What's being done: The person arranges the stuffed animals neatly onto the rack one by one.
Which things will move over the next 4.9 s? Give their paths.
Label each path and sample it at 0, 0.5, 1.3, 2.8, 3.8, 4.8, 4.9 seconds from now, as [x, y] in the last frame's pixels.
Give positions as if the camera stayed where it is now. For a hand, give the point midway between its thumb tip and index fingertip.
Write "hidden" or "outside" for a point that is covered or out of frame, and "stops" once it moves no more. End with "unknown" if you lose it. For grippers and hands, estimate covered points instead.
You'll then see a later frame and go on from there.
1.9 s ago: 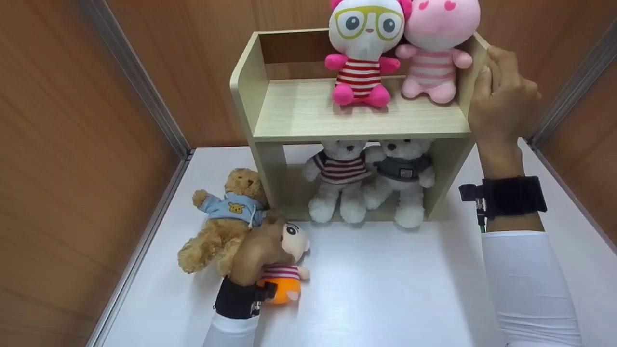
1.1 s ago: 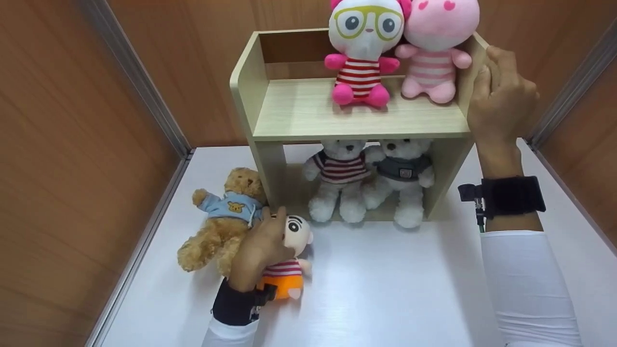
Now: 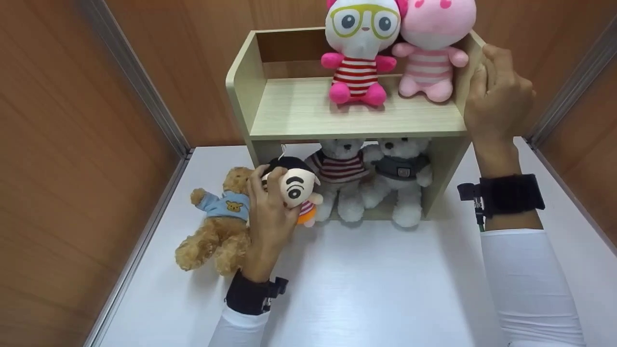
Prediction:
Shin-chan plush doll with orange shorts: [294, 192] [298, 172] [302, 168] [302, 172] [295, 174] stops
left hand: [286, 184] [295, 172] [301, 170] [301, 171] [300, 180] [242, 191] [237, 194]

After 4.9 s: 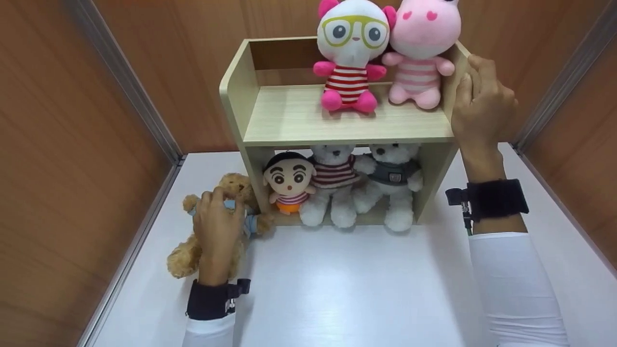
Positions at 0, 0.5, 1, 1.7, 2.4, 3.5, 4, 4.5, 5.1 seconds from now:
brown teddy bear in blue hoodie: [220, 224] [219, 227] [216, 229] [215, 228] [215, 229] [211, 222] [206, 218] [202, 209] [192, 200]
left hand: [230, 200] [228, 215] [223, 217] [218, 212] [217, 212] [209, 204] [205, 199] [198, 193] [188, 186]

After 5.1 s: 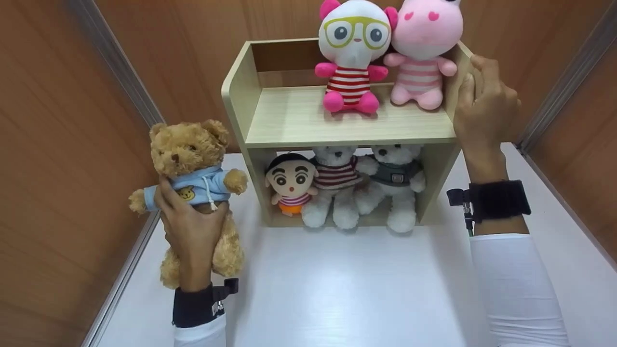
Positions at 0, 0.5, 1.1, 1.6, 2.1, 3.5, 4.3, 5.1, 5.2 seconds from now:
brown teddy bear in blue hoodie: [195, 201] [193, 199] [192, 197] [196, 195] [203, 195] [252, 179] [274, 129] [280, 80] [280, 75]
left hand: [191, 187] [186, 186] [186, 183] [190, 183] [200, 182] [248, 167] [269, 119] [275, 67] [277, 63]

